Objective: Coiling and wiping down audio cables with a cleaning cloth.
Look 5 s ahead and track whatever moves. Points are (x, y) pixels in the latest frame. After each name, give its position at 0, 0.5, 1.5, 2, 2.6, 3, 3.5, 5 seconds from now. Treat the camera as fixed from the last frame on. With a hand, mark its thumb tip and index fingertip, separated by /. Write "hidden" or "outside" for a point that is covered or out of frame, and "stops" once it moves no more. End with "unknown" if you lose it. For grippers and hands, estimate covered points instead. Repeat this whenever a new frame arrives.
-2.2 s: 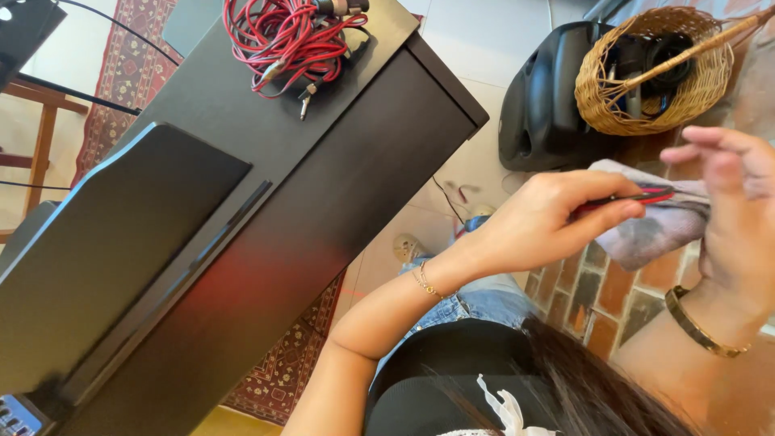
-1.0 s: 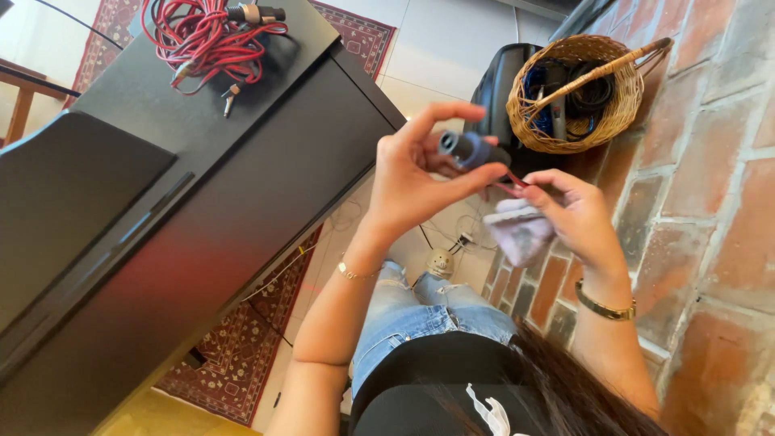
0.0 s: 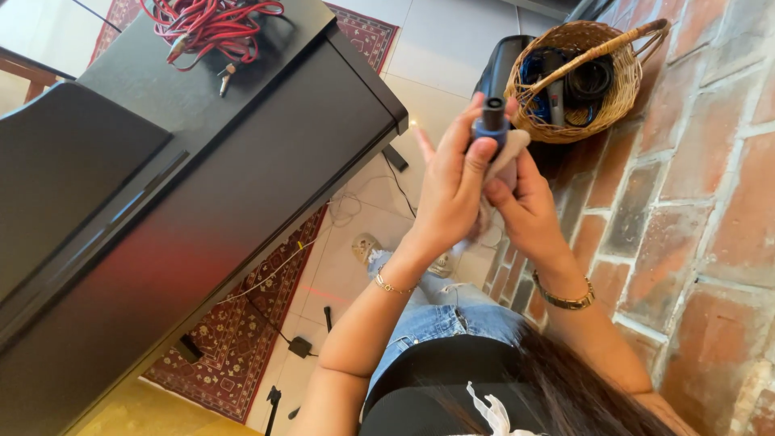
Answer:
pale lilac cleaning cloth: (501, 170) (462, 211) (501, 187) (509, 194) (480, 212) (483, 210) (483, 216) (422, 193)
short red and black audio cable: (492, 131) (379, 163) (450, 168) (461, 168) (430, 174) (438, 175) (431, 186) (372, 140)
left hand: (495, 147)/(501, 112) (382, 184)/(406, 124) (489, 188)/(502, 164) (496, 190)/(499, 153) (453, 177)/(486, 161) (459, 175)/(494, 166) (415, 164)/(453, 149) (376, 138)/(430, 139)
right hand: (493, 180)/(499, 134) (461, 210)/(458, 191) (484, 197)/(491, 178) (495, 200)/(500, 182) (482, 216)/(485, 193) (485, 215)/(483, 193) (486, 217)/(487, 195) (421, 189)/(431, 176)

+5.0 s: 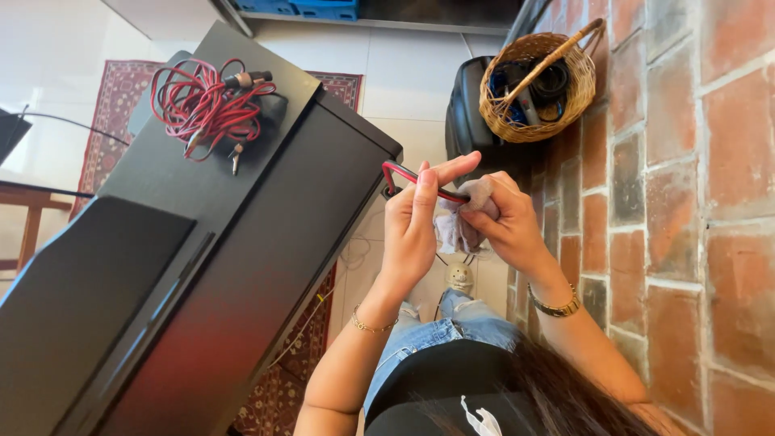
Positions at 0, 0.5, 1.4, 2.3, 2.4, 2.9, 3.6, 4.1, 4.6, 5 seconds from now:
pale lilac cleaning cloth: (463, 216) (471, 201) (449, 210) (453, 218) (456, 217) (457, 216) (476, 221) (475, 242) (459, 236) (476, 222)
short red and black audio cable: (412, 177) (418, 173) (392, 167) (382, 176) (383, 186) (381, 184) (395, 206) (377, 184) (423, 196) (431, 196)
left hand: (425, 173)/(472, 164) (455, 181)/(478, 160) (407, 160)/(447, 145) (405, 165)/(444, 149) (404, 173)/(444, 153) (394, 174)/(444, 163) (441, 191)/(461, 176) (404, 165)/(434, 167) (402, 162)/(460, 172) (447, 188)/(489, 178)
right hand: (462, 212)/(467, 198) (457, 201)/(464, 179) (447, 207)/(452, 188) (454, 206)/(451, 191) (455, 205)/(450, 190) (469, 201)/(459, 185) (473, 210)/(472, 207) (480, 235)/(476, 232) (469, 230)/(459, 211) (464, 221)/(461, 205)

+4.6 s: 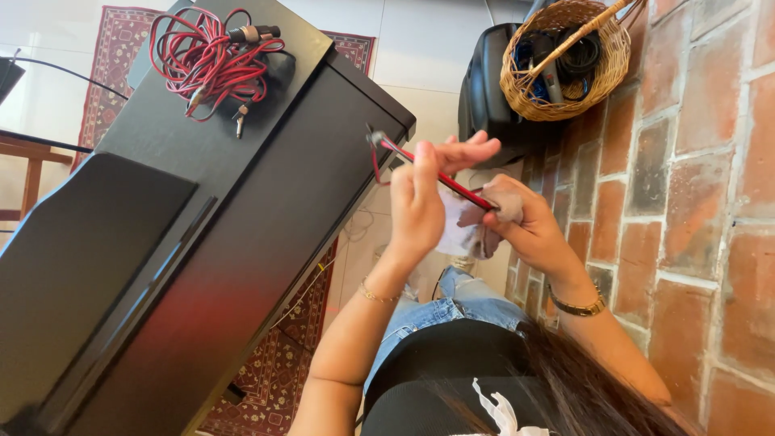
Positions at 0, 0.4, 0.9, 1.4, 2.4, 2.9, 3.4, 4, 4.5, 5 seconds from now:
pale lilac cleaning cloth: (477, 223) (496, 208) (498, 229) (495, 227) (476, 213) (489, 199) (483, 221) (485, 220) (487, 220) (481, 225)
short red and black audio cable: (442, 179) (450, 179) (434, 173) (414, 189) (436, 184) (432, 180) (419, 174) (435, 188) (424, 198) (432, 196)
left hand: (423, 143)/(485, 155) (470, 172)/(515, 162) (393, 152)/(454, 129) (386, 152)/(447, 143) (426, 154)/(485, 161) (459, 164)/(493, 152) (440, 159)/(501, 160) (449, 174)/(500, 165) (441, 180)/(502, 173) (430, 174)/(489, 175)
right hand: (488, 216)/(478, 196) (483, 207)/(480, 189) (487, 225)/(483, 215) (484, 232)/(479, 214) (474, 209)/(473, 182) (476, 198)/(475, 176) (470, 216)/(470, 204) (475, 217)/(470, 204) (474, 221)/(473, 214) (470, 230)/(470, 212)

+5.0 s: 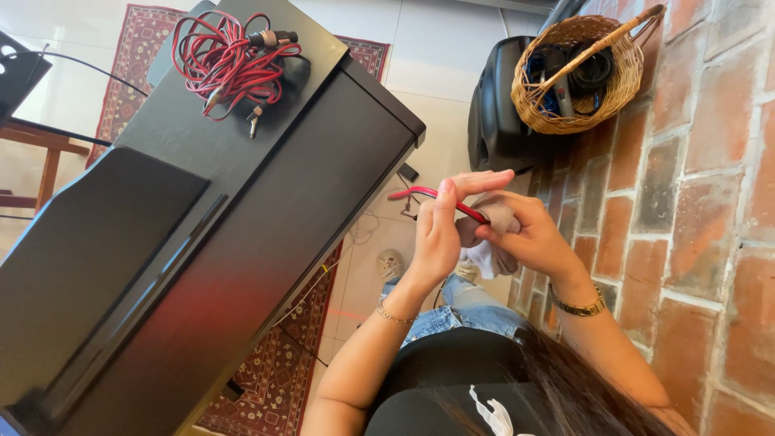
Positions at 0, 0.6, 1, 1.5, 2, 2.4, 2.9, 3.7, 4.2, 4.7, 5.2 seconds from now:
pale lilac cleaning cloth: (489, 230) (522, 218) (520, 206) (554, 170) (467, 265) (451, 256) (481, 228) (462, 216) (469, 199) (498, 201) (451, 234)
short red and black audio cable: (442, 199) (501, 235) (483, 227) (490, 218) (478, 171) (310, 195) (428, 186) (432, 163) (458, 148) (452, 159) (410, 181)
left hand: (441, 177)/(501, 180) (538, 251)/(508, 222) (509, 221)/(482, 237) (492, 222)/(472, 246) (450, 201)/(468, 225) (265, 236)/(310, 233) (455, 229)/(461, 212) (420, 220)/(430, 177) (428, 200)/(424, 179) (437, 207)/(434, 215) (422, 191)/(451, 188)
right hand: (478, 234)/(479, 216) (541, 234)/(522, 221) (507, 197)/(511, 203) (606, 116)/(576, 140) (458, 242)/(450, 198) (429, 249)/(431, 241) (486, 188)/(478, 188) (454, 195)/(460, 198) (467, 189)/(476, 175) (518, 153)/(510, 158) (437, 237)/(437, 195)

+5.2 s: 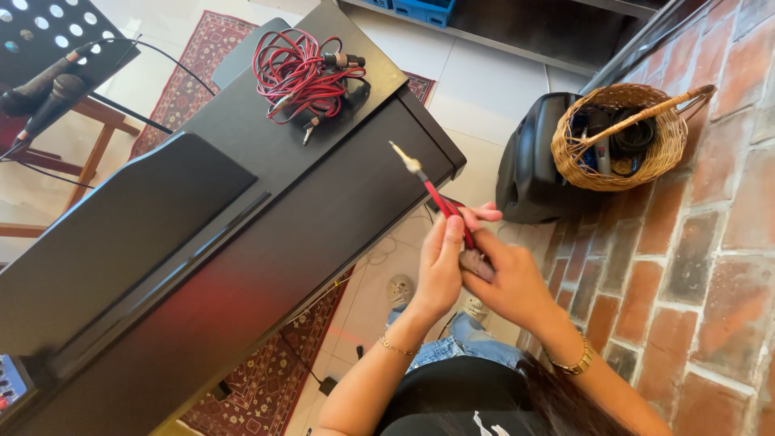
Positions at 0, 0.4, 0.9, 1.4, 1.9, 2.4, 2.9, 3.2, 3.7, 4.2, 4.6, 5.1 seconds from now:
pale lilac cleaning cloth: (477, 264) (486, 294) (502, 279) (488, 298) (478, 299) (492, 297) (476, 305) (465, 302) (494, 288) (516, 296) (515, 290) (508, 289)
short red and black audio cable: (446, 208) (400, 212) (447, 235) (437, 209) (377, 228) (437, 241) (406, 212) (402, 208) (449, 234) (453, 262) (467, 261) (461, 260)
left hand: (456, 219)/(484, 221) (349, 204)/(374, 235) (479, 246)/(476, 256) (445, 213)/(473, 224) (315, 197)/(336, 227) (461, 254)/(467, 280) (438, 218)/(459, 229) (404, 198)/(430, 215) (468, 277)/(470, 291) (499, 329)/(471, 320) (494, 311)/(488, 289) (453, 286)/(443, 265)
right hand: (463, 265)/(468, 225) (466, 278)/(465, 277) (495, 246)/(490, 244) (473, 285)/(480, 256) (463, 283)/(457, 284) (488, 263)/(477, 268) (458, 297)/(470, 254) (451, 300)/(462, 253) (476, 286)/(476, 259) (498, 301)/(481, 254) (490, 303)/(477, 269) (503, 270)/(499, 256)

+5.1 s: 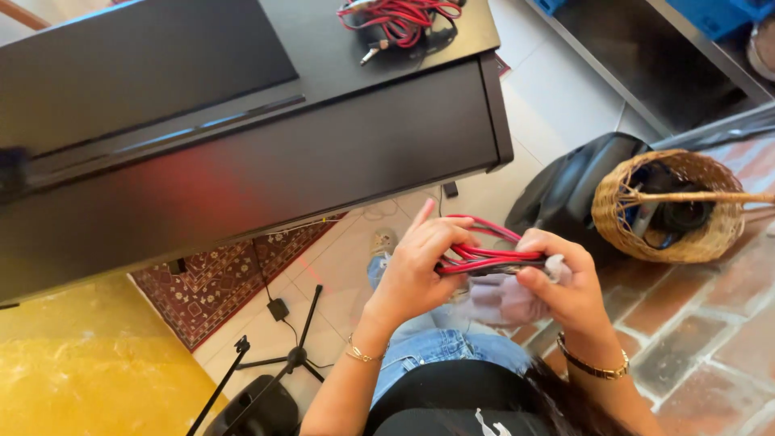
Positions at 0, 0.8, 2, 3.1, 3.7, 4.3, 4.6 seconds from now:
pale lilac cleaning cloth: (511, 294) (351, 131) (345, 99) (362, 118) (368, 114) (432, 127) (501, 163)
short red and black audio cable: (482, 247) (322, 86) (325, 65) (323, 83) (330, 91) stops
left hand: (464, 267)/(466, 243) (293, 75)/(303, 90) (330, 95)/(291, 88) (323, 103)/(288, 79) (334, 100)/(306, 70) (404, 96)/(401, 70) (498, 131)/(507, 108)
right hand: (516, 275)/(518, 261) (336, 93)/(364, 65) (344, 71)/(369, 65) (363, 90)/(379, 86) (373, 90)/(376, 94) (450, 104)/(451, 105) (514, 146)/(517, 144)

